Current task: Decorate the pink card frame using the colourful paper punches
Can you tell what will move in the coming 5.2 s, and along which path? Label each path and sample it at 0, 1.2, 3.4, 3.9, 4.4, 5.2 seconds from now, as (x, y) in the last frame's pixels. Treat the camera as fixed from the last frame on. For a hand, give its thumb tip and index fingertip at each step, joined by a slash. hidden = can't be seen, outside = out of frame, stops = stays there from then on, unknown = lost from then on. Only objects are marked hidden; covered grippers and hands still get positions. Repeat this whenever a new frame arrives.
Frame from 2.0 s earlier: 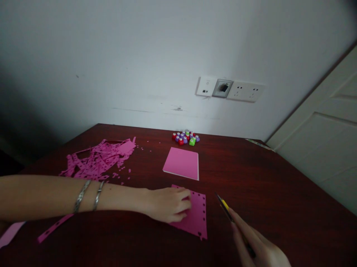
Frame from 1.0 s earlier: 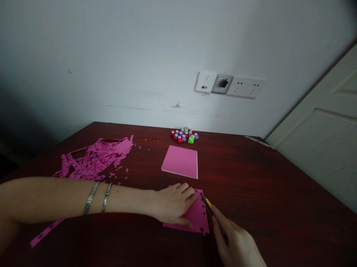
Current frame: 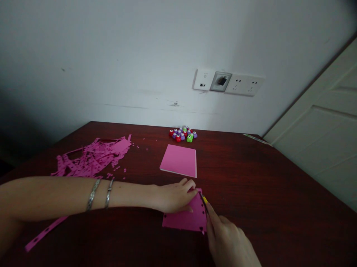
yellow utility knife: (206, 204) (206, 205) hidden hidden hidden (169, 156)
left hand: (192, 212)/(201, 192) (196, 198)/(199, 194) (195, 204)/(201, 191) (195, 204)/(201, 191) (203, 176)/(207, 176) (167, 151)/(166, 154)

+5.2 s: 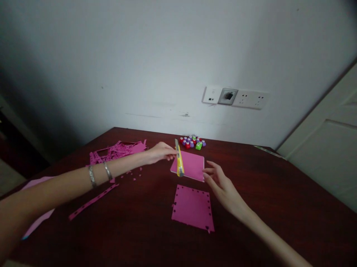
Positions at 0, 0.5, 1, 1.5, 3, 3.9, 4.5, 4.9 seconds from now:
yellow utility knife: (180, 159) (129, 156) (126, 161) (129, 156) stops
pink card with punched edges: (193, 208) (193, 208) (193, 207) (192, 205) (194, 156) (197, 154) (198, 147) (192, 154)
left hand: (179, 154)/(178, 157) (134, 150)/(127, 154) (136, 153)/(131, 149) (189, 140)/(185, 145) (191, 148)/(187, 151) (191, 144)/(187, 149) (188, 145)/(185, 149) (187, 143)/(183, 147)
right hand: (206, 175)/(206, 164) (208, 189)/(202, 189) (192, 195)/(190, 187) (186, 195)/(189, 190) (192, 152)/(190, 155) (193, 151)/(192, 151) (197, 152)/(196, 151) (198, 146)/(196, 148)

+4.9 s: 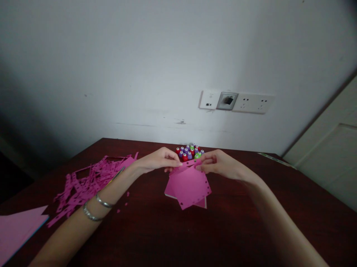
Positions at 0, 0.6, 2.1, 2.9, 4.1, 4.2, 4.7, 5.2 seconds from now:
pink card with punched edges: (190, 185) (189, 179) (190, 182) (195, 177) (194, 178) (194, 177) (195, 161) (197, 191)
left hand: (182, 166)/(179, 170) (189, 167)/(187, 167) (189, 168)/(188, 172) (191, 168)/(188, 172) (193, 167)/(192, 164) (193, 166)/(192, 164) (186, 151)/(182, 145) (196, 169)/(194, 172)
right hand: (197, 170)/(194, 170) (194, 165)/(192, 168) (189, 162)/(191, 171) (192, 159)/(193, 168) (198, 153)/(203, 165) (198, 153)/(203, 165) (205, 156)/(206, 156) (195, 178)/(192, 180)

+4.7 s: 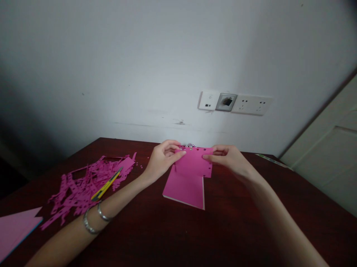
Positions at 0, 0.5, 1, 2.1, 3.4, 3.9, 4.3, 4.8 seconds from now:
pink card with punched edges: (194, 162) (195, 193) (196, 191) (197, 193) (191, 185) (187, 184) (189, 190) (192, 186)
left hand: (184, 153)/(181, 146) (195, 171)/(193, 174) (194, 171)/(188, 177) (196, 168)/(187, 178) (185, 164)/(181, 165) (190, 169)/(185, 175) (194, 170)/(191, 177) (193, 165)/(190, 173)
right hand: (204, 158)/(205, 158) (194, 180)/(191, 182) (192, 181)/(189, 183) (192, 183)/(189, 181) (196, 177)/(199, 182) (192, 166)/(191, 171) (190, 162)/(195, 172) (197, 155)/(198, 165)

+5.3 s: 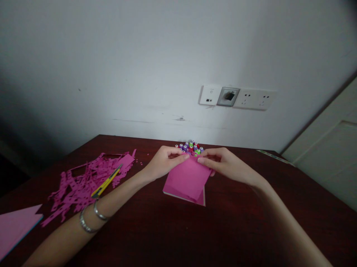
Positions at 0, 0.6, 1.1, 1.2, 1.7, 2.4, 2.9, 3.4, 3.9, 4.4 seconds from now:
pink card with punched edges: (190, 177) (199, 193) (196, 195) (197, 193) (197, 186) (202, 189) (203, 189) (204, 190) (208, 192) (201, 192)
pink punched paper strip: hidden hidden hidden hidden hidden hidden hidden (182, 187) (181, 183) (175, 178)
left hand: (189, 156)/(189, 162) (195, 167)/(191, 170) (200, 171)/(192, 179) (200, 171)/(192, 180) (198, 165)/(192, 172) (198, 171)/(187, 177) (199, 176)/(186, 179) (198, 173)/(195, 174) (196, 169)/(192, 175) (193, 166)/(190, 170)
right hand: (199, 162)/(199, 167) (196, 177)/(192, 178) (194, 184)/(194, 186) (195, 186)/(194, 187) (191, 184)/(188, 181) (192, 186)/(193, 184) (195, 189)/(202, 189) (194, 188)/(200, 187) (195, 184)/(201, 189) (196, 180)/(194, 184)

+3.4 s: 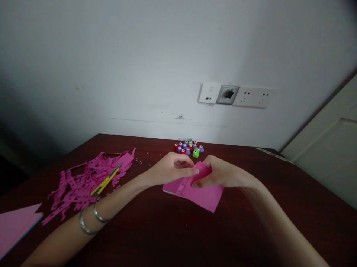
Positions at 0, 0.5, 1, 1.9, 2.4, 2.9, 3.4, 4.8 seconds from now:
pink card with punched edges: (204, 188) (208, 191) (200, 191) (193, 189) (185, 176) (190, 174) (183, 183) (185, 175)
pink punched paper strip: (182, 186) (181, 183) (175, 177) (166, 161) (151, 165) (187, 201) (194, 209) (208, 183)
left hand: (198, 172)/(195, 173) (195, 168)/(192, 175) (193, 165)/(190, 169) (174, 149)/(174, 152) (139, 155)/(135, 157) (187, 159)/(188, 157) (181, 173)/(183, 166) (192, 168)/(192, 166)
right hand: (194, 187)/(199, 186) (195, 183)/(200, 188) (196, 179)/(194, 183) (194, 175)/(199, 185) (196, 165)/(194, 171) (196, 157)/(195, 161) (193, 170)/(195, 177) (199, 166)/(203, 176)

